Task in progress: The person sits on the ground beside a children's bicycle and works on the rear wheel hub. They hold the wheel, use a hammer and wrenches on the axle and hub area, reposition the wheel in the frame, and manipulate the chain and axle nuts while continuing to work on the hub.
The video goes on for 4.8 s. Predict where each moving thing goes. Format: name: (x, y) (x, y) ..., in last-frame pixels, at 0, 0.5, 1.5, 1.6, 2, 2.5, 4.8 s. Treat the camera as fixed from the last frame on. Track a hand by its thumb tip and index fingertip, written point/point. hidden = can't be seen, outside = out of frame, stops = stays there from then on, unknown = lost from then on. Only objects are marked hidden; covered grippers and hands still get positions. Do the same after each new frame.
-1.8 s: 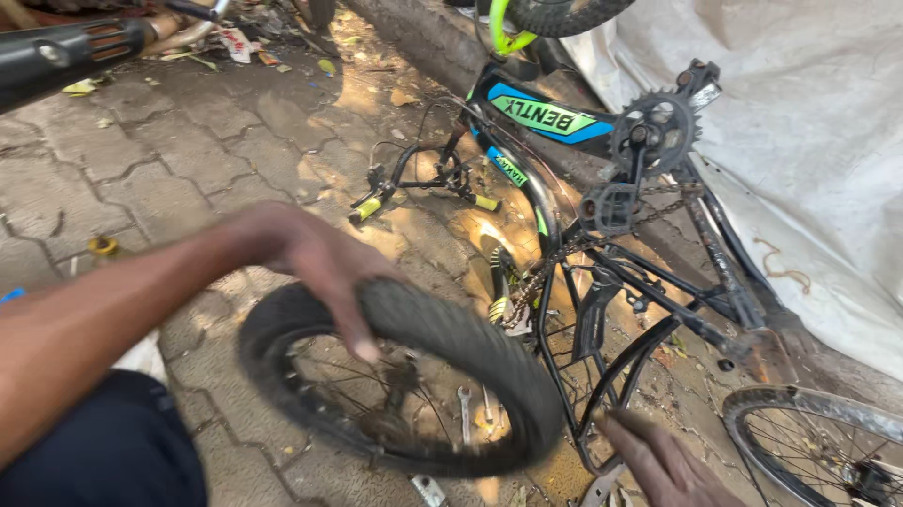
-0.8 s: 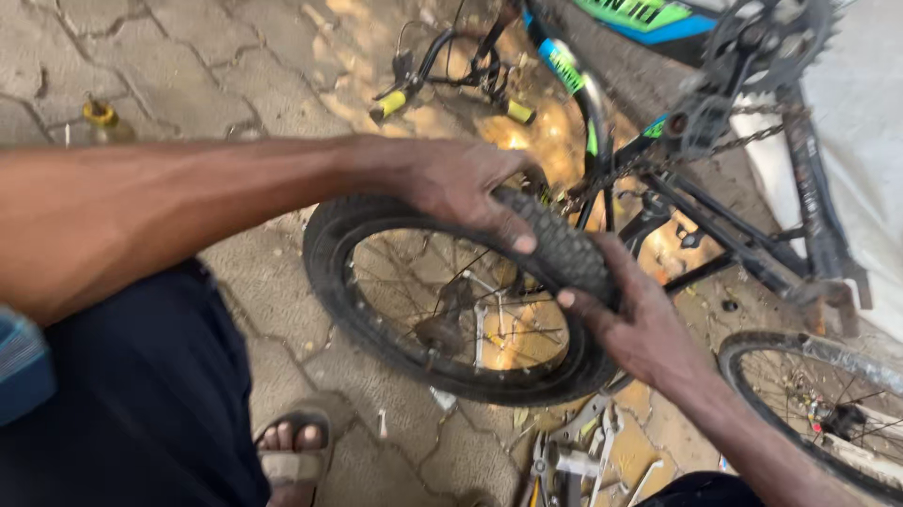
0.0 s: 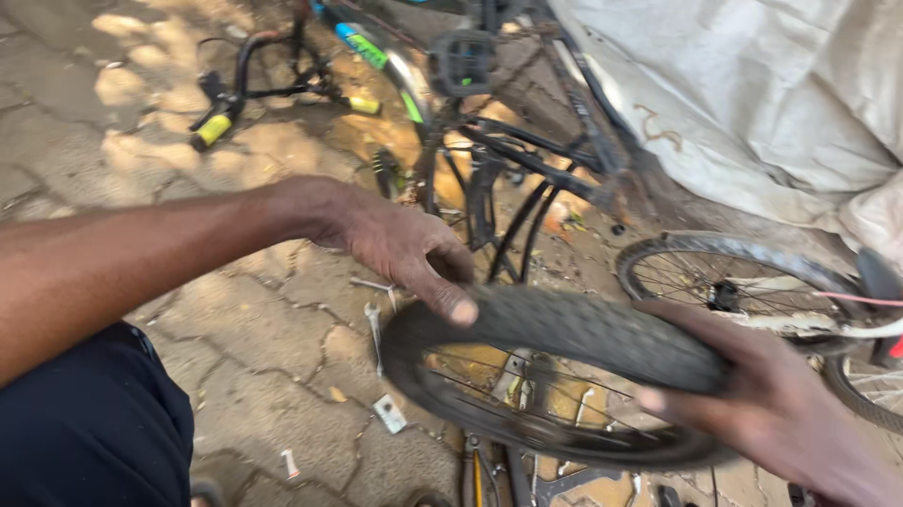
small black knobby bicycle wheel: (562, 377) (739, 408) (574, 313) (564, 310) stops
black, blue and green bicycle frame: (454, 99) (454, 99) (471, 81) (461, 88) (461, 87) (477, 86) (492, 87)
rusty bicycle chain: (426, 162) (426, 162) (426, 162) (426, 162) (512, 83) (532, 68) (731, 26)
left hand: (455, 318)/(446, 294) (422, 189)/(424, 189) (474, 50)/(457, 35) (484, 62)/(467, 58) (488, 65)/(463, 75) (517, 26)/(471, 23) outside
right hand: (652, 406)/(648, 324) (798, 393)/(845, 354) (552, 284)/(606, 222) (574, 292)/(602, 230) (709, 129)/(705, 129) (595, 78)/(582, 67) outside

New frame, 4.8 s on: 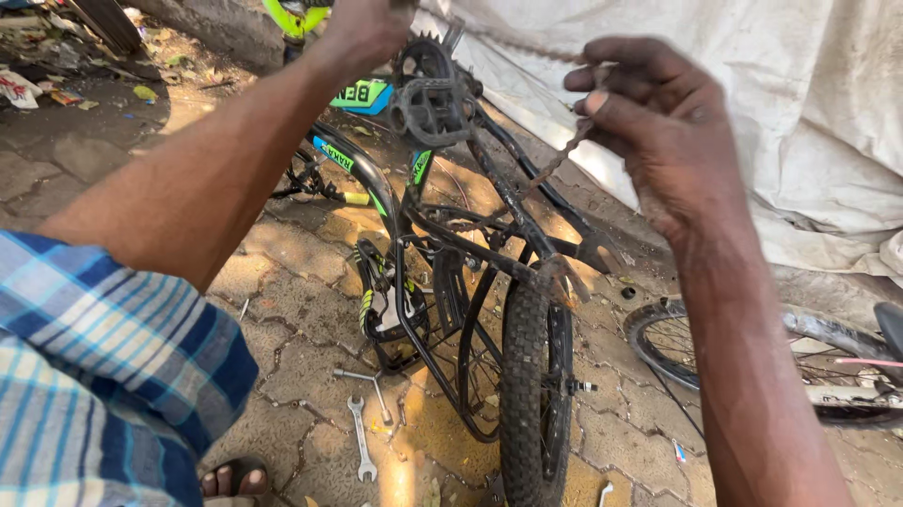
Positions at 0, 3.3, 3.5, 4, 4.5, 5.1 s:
small black knobby bicycle wheel: (539, 387) (539, 387) (539, 387) (539, 387) (539, 387) (588, 349)
rusty bicycle chain: (581, 130) (644, 165) (693, 153) (676, 207) (664, 241) (620, 237)
left hand: (428, 2)/(429, 13) (633, 77)/(584, 90) (693, 243)/(609, 183) (612, 300)/(622, 260) (713, 304)/(670, 210) (734, 354)/(684, 273)
right hand: (592, 98)/(594, 55) (722, 81)/(680, 45) (758, 82)/(718, 71) (690, 166)/(675, 136) (624, 363)/(610, 326) (668, 340)/(661, 317)

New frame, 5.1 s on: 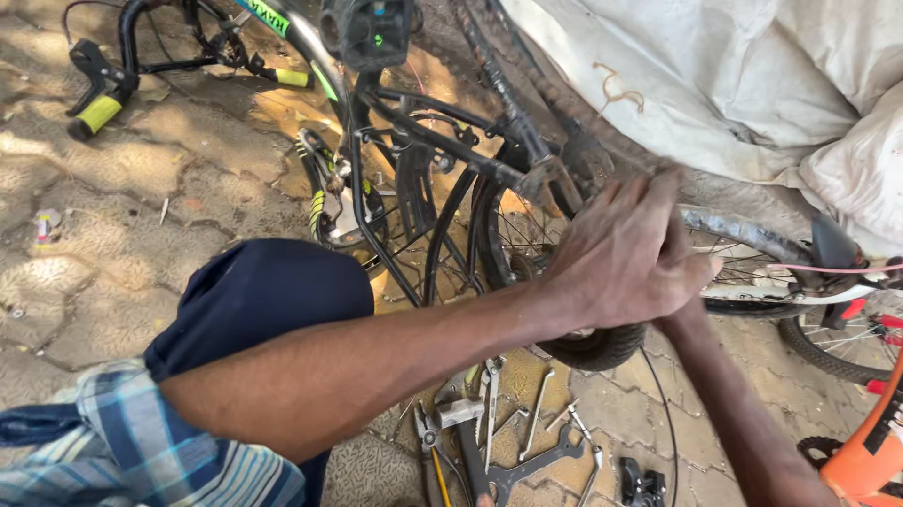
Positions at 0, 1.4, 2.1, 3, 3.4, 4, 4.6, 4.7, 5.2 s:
small black knobby bicycle wheel: (553, 253) outside (758, 206) (694, 84) (697, 76) (692, 71) (692, 78) (688, 81) (692, 86)
rusty bicycle chain: (607, 138) (571, 116) (628, 133) (638, 31) (644, 31) (591, 45) (590, 38) (586, 43) (573, 56)
left hand: (709, 260)/(669, 178) (706, 238)/(661, 207) (729, 247)/(666, 185) (801, 240)/(724, 133) (824, 221)/(742, 112) (768, 229)/(699, 137) (745, 247)/(690, 133) (745, 240)/(690, 133) (664, 275)/(638, 182)
right hand: (632, 245)/(625, 223) outside outside outside outside outside outside outside outside

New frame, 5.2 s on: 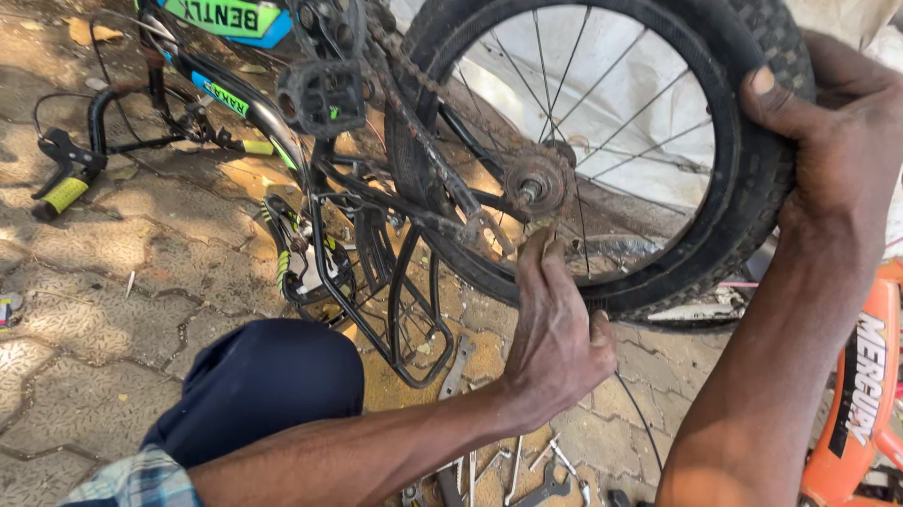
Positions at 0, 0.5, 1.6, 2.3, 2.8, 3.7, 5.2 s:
small black knobby bicycle wheel: (586, 152) (584, 153) (590, 172) (599, 225) (588, 217) (580, 229) (578, 256)
black, blue and green bicycle frame: (325, 134) (325, 134) (325, 134) (331, 142) (328, 138) (334, 150) (335, 153)
rusty bicycle chain: (487, 134) (493, 187) stops
left hand: (590, 311)/(554, 233) (573, 211)/(531, 174) (522, 235)/(518, 217) (516, 279)/(518, 263) (527, 273)/(528, 260) (536, 298)/(490, 259) (448, 168)/(439, 185)
right hand: (736, 93)/(764, 33) (740, 99)/(770, 34) (745, 145)/(770, 96) (756, 239)/(788, 196) (737, 242)/(762, 189) (716, 255)/(758, 230) (704, 307)/(724, 288)

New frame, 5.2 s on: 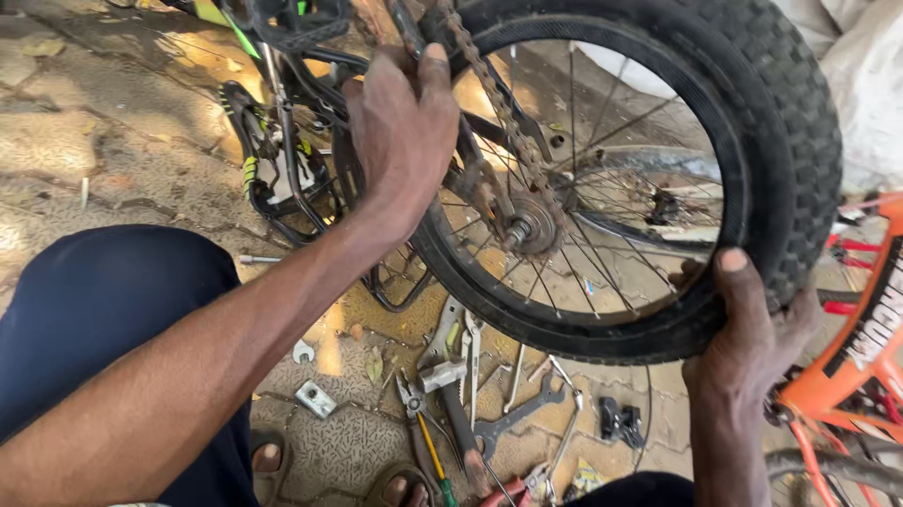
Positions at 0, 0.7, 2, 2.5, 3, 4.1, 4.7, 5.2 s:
small black knobby bicycle wheel: (593, 180) (584, 179) (591, 169) (583, 181) (575, 190) stops
black, blue and green bicycle frame: (289, 28) (295, 35) (301, 46) (307, 75) (339, 184) (294, 29) (296, 9) (295, 12)
silver offset ring spanner: (515, 375) (515, 375) (515, 375) (515, 375) (515, 375) hidden hidden (342, 360)
left hand: (441, 61)/(429, 82) (391, 59)/(410, 85) (332, 102)/(320, 125) (267, 127)/(280, 140) (340, 252)/(341, 244) (340, 136)/(340, 129) (288, 122)/(303, 117) (284, 127)/(315, 122)
right hand: (736, 257)/(762, 232) (723, 248)/(741, 229) (731, 252)/(746, 232) (740, 301)/(724, 287) (537, 405)/(526, 383) (495, 339)/(509, 337) (460, 373)/(459, 378) (344, 360)/(340, 364)

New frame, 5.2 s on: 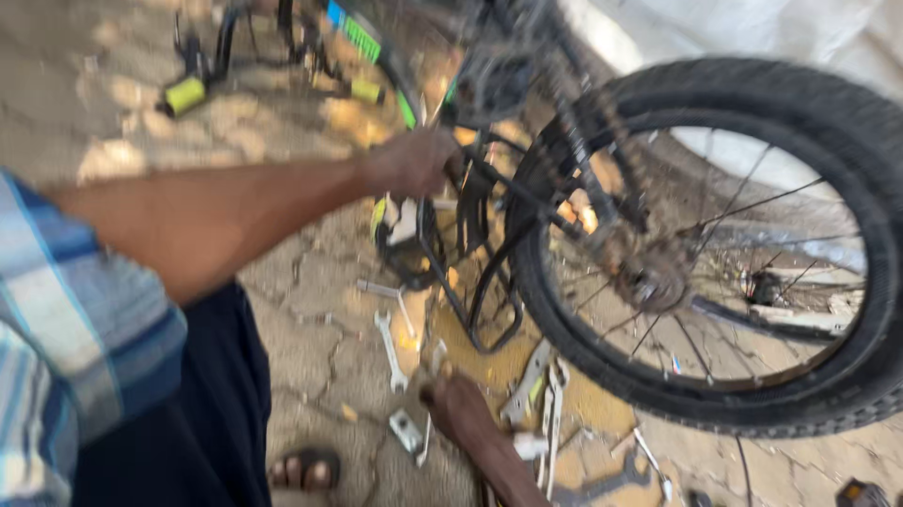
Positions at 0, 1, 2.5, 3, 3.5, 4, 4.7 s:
silver offset ring spanner: (430, 401) (441, 273) (389, 201) (389, 234) (444, 246) (446, 249) (448, 253)
right hand: (433, 402)/(429, 405) (458, 234)/(449, 225) (398, 189)/(415, 166) (396, 212)/(396, 205) (456, 215)/(439, 204) (416, 172)/(415, 168) (447, 212)/(435, 202)

